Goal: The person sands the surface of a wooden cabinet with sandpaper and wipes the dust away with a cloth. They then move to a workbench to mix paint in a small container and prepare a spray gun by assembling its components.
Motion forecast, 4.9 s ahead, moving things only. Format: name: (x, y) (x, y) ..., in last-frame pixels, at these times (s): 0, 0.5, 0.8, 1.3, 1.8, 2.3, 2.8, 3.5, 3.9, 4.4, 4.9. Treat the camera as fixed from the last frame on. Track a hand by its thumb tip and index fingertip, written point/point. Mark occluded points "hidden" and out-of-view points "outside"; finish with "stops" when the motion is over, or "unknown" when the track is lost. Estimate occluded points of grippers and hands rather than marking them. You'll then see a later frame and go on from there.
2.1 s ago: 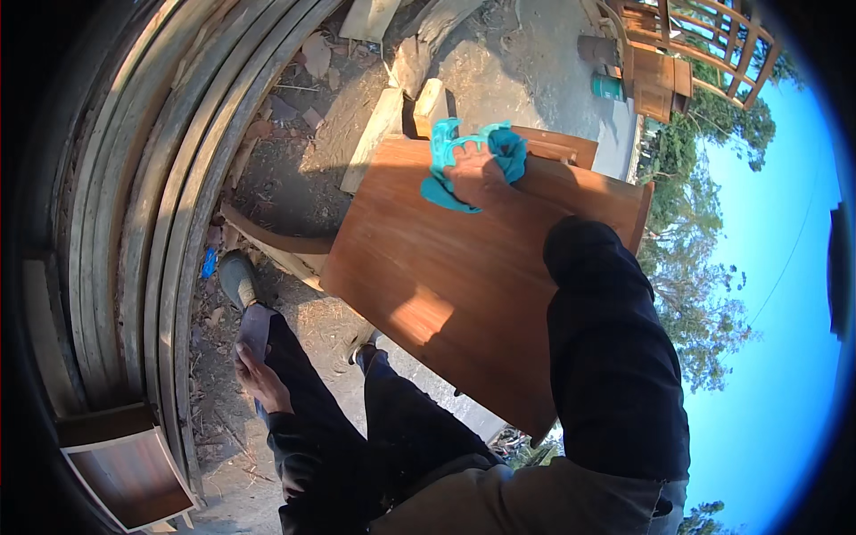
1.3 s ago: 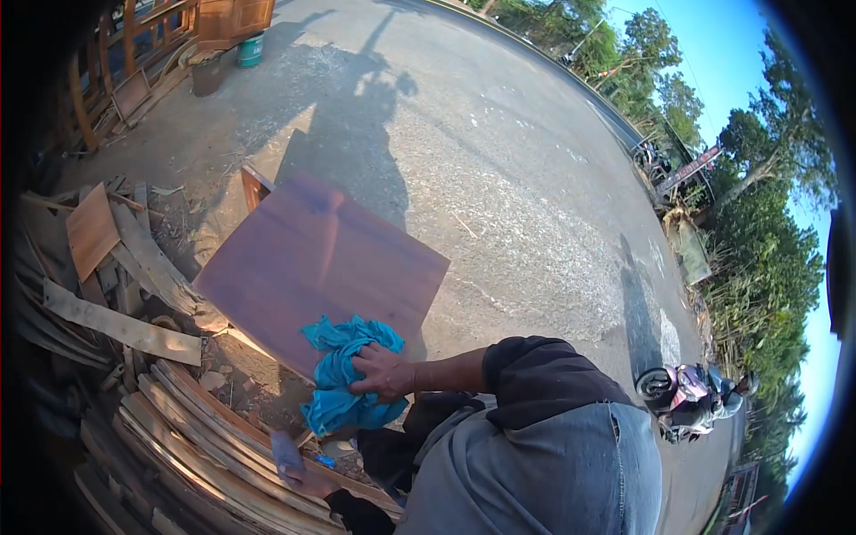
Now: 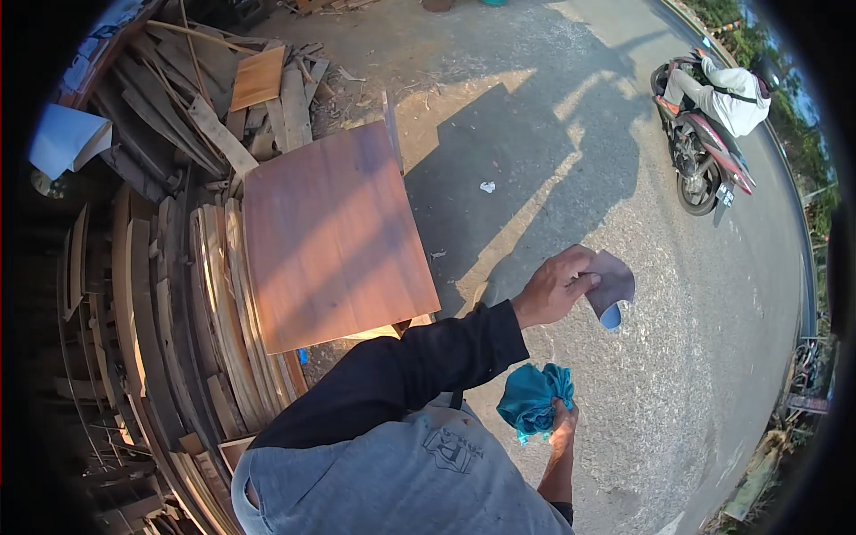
teal wiping cloth: (535, 399) (476, 239) (391, 164) (439, 167) (436, 173) (407, 125) (404, 151) (417, 160) (414, 217) (400, 152) (417, 96)
curled gray-purple sandpaper: (609, 285) (367, 141) (348, 168) (356, 158) (365, 104) (374, 117) (368, 112) (370, 107) (366, 108) (360, 109) (384, 121)
paneled wooden cabinet door: (392, 127) (392, 127) (392, 127) (392, 127) (392, 127) (397, 142) (392, 132) (396, 136) (372, 150) (387, 141) (404, 138)
left hand: (592, 289)/(597, 277) (359, 151)/(362, 148) (339, 175)/(338, 175) (354, 164)/(346, 162) (363, 99)/(354, 102) (378, 113)/(366, 119) (373, 110)/(369, 115) (376, 115)/(369, 109) (352, 107)/(342, 112) (365, 107)/(358, 112) (382, 114)/(376, 125)
right hand: (552, 400)/(548, 394) (497, 223)/(485, 226) (395, 176)/(395, 173) (440, 166)/(434, 168) (441, 164)/(431, 168) (406, 107)/(402, 115) (397, 147)/(398, 152) (418, 146)/(411, 153) (404, 202)/(403, 213) (399, 152)/(403, 158) (407, 108)/(412, 102)

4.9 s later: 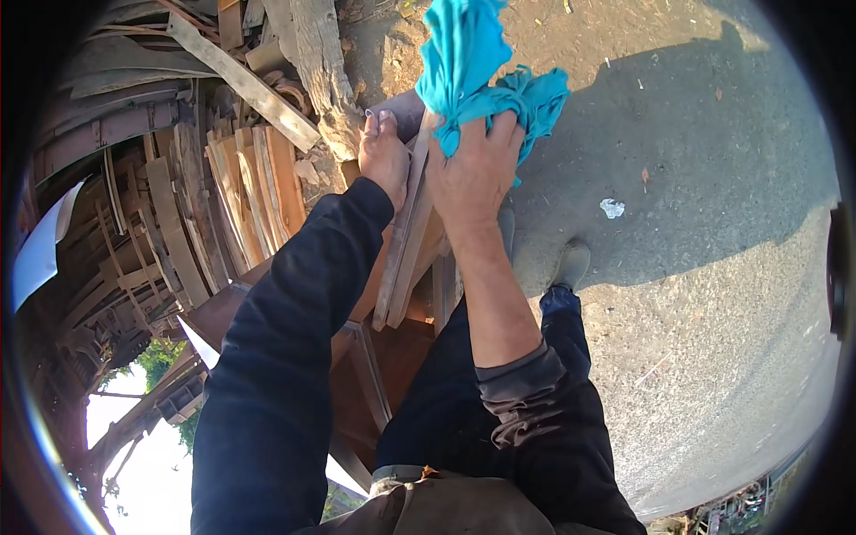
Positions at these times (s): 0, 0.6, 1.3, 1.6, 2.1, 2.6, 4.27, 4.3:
teal wiping cloth: (481, 78) (478, 13) (448, 201) (441, 242) (661, 128) (392, 288) (231, 265) (225, 260)
curled gray-purple sandpaper: (399, 112) (438, 139) (377, 112) (385, 116) (497, 149) (526, 382) (186, 332) (178, 324)
paneled wooden cabinet door: (415, 227) (446, 221) (422, 191) (434, 186) (483, 212) (459, 360) hidden hidden
left hand: (383, 111)/(384, 112) (404, 139)/(401, 140) (373, 125)/(367, 116) (382, 125)/(379, 122) (500, 163)/(493, 155) (526, 404)/(518, 395) (188, 350)/(181, 343) (183, 343)/(174, 334)
right hand: (439, 125)/(460, 103) (481, 73)/(495, 46) (652, 111)/(645, 98) (424, 274)/(428, 259) (699, 159)/(665, 136) (434, 354)/(409, 301) (247, 299)/(247, 292) (226, 289)/(231, 280)

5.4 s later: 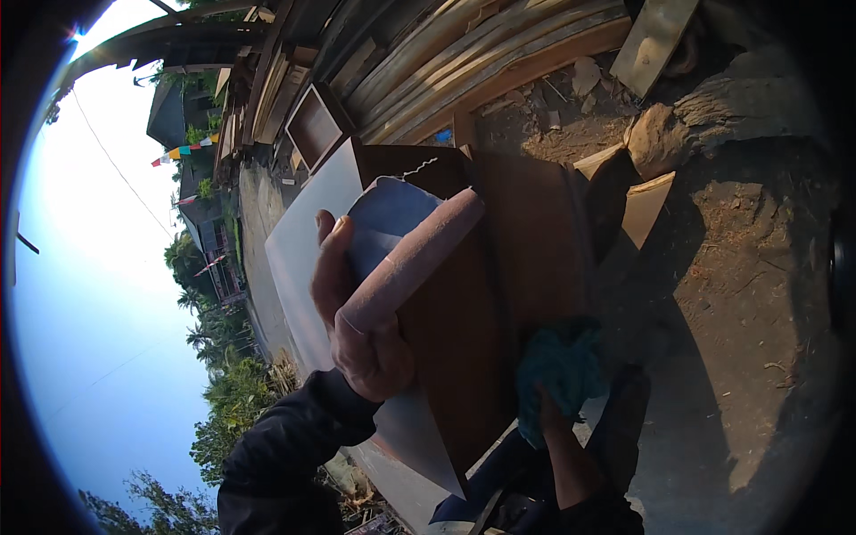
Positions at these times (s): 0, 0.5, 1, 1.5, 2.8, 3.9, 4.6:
teal wiping cloth: (559, 374) (592, 241) (557, 173) (577, 180) (571, 161) (577, 185) (581, 261)
curled gray-purple sandpaper: (401, 247) (422, 236) (361, 259) (279, 237) (311, 266) hidden (320, 223)
left hand: (374, 313)/(355, 255) (468, 287)/(423, 225) (361, 310)/(337, 239) (315, 308)/(289, 237) (322, 318)/(292, 244) (348, 343)/(318, 279) (359, 363)/(331, 305)
right hand: (523, 378)/(529, 360) (571, 284)/(575, 270) (550, 210)/(561, 197) (549, 170)/(556, 163) (558, 174)/(560, 173) (575, 185)/(581, 175) (558, 265)/(563, 247)

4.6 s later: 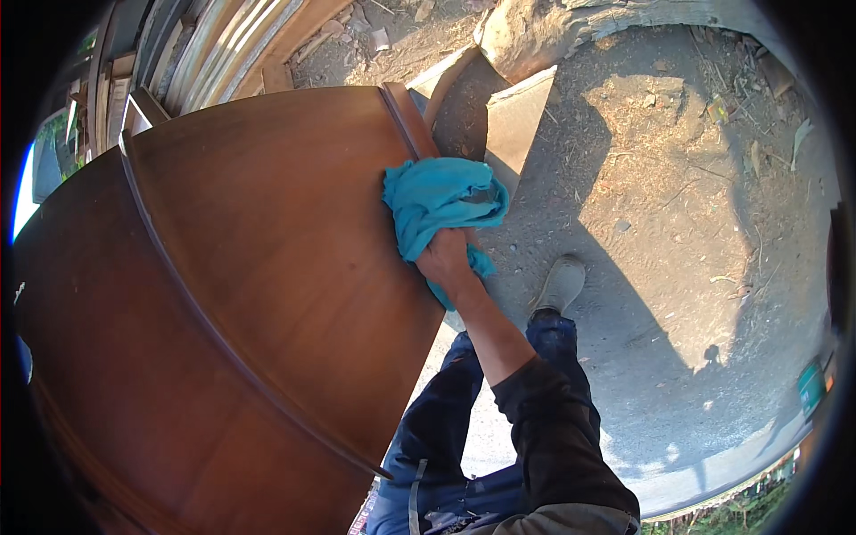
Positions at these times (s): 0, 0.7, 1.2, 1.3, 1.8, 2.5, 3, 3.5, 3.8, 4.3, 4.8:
teal wiping cloth: (441, 207) (433, 196) (441, 279) (404, 310) (510, 427) (712, 528) (661, 466) (696, 458) (797, 439) hidden hidden
curled gray-purple sandpaper: hidden hidden hidden hidden hidden outside outside (772, 484) hidden hidden hidden
right hand: (407, 221)/(410, 193) (407, 210)/(417, 188) (389, 245)/(399, 225) (294, 294)/(308, 252) (447, 475)/(453, 449) unknown

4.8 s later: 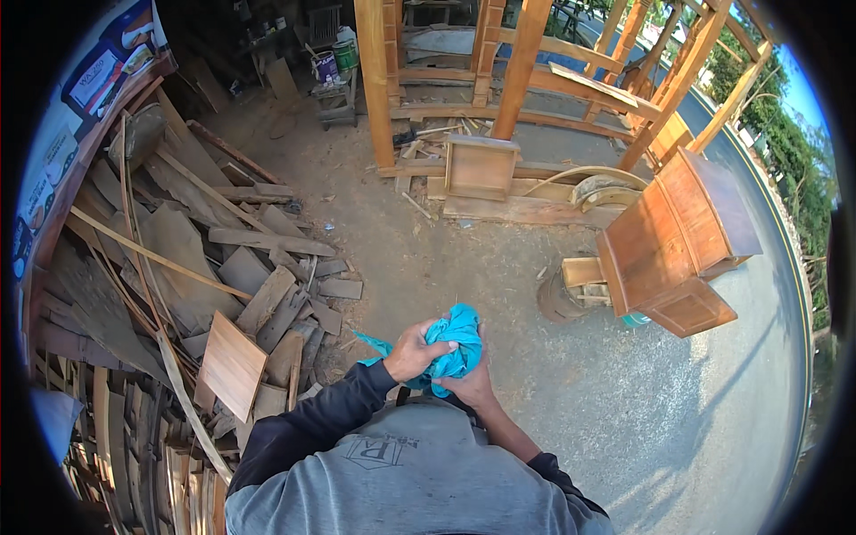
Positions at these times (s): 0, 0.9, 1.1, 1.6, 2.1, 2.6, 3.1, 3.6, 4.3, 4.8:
teal wiping cloth: (448, 348) (603, 134) (613, 95) (587, 98) (592, 104) stops
curled gray-purple sandpaper: hidden (529, 93) (549, 66) (554, 68) (546, 84) (538, 77) hidden hidden hidden hidden
left hand: (458, 349)/(459, 331) (526, 90)/(523, 89) (544, 63)/(542, 62) (547, 65)/(545, 64) (534, 82)/(529, 86) (547, 114)/(541, 117) (420, 236)/(408, 243) (337, 185)/(343, 195) (291, 181)/(292, 188) (249, 138)/(250, 142)
right hand: (437, 375)/(470, 319) (614, 100)/(612, 99) (619, 61)/(618, 65) (583, 86)/(588, 83) (554, 80)/(550, 72) (546, 75)/(541, 71) (569, 87)/(575, 86) (396, 100)/(390, 110) (377, 137)/(381, 142) (312, 104)/(316, 107)

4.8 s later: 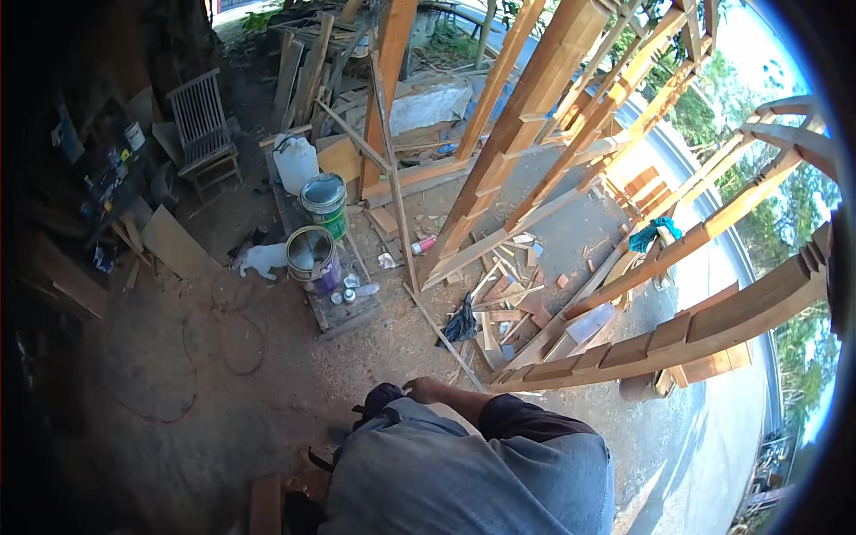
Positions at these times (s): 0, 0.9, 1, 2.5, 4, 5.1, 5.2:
metal spray gun with paint cup: hidden (241, 223) (241, 223) (218, 224) (189, 148) (201, 130) (201, 129)
left hand: (294, 472)/(299, 474) (199, 345)/(196, 351) (199, 331)/(196, 337) (215, 256)/(217, 258) (193, 143)/(205, 152) (194, 144)/(195, 150) (193, 145)/(195, 151)
right hand: (409, 399)/(404, 391) (315, 346)/(321, 357) (314, 343)/(320, 354) (253, 321)/(259, 324) (191, 192)/(194, 181) (199, 170)/(205, 161) (199, 168)/(204, 158)

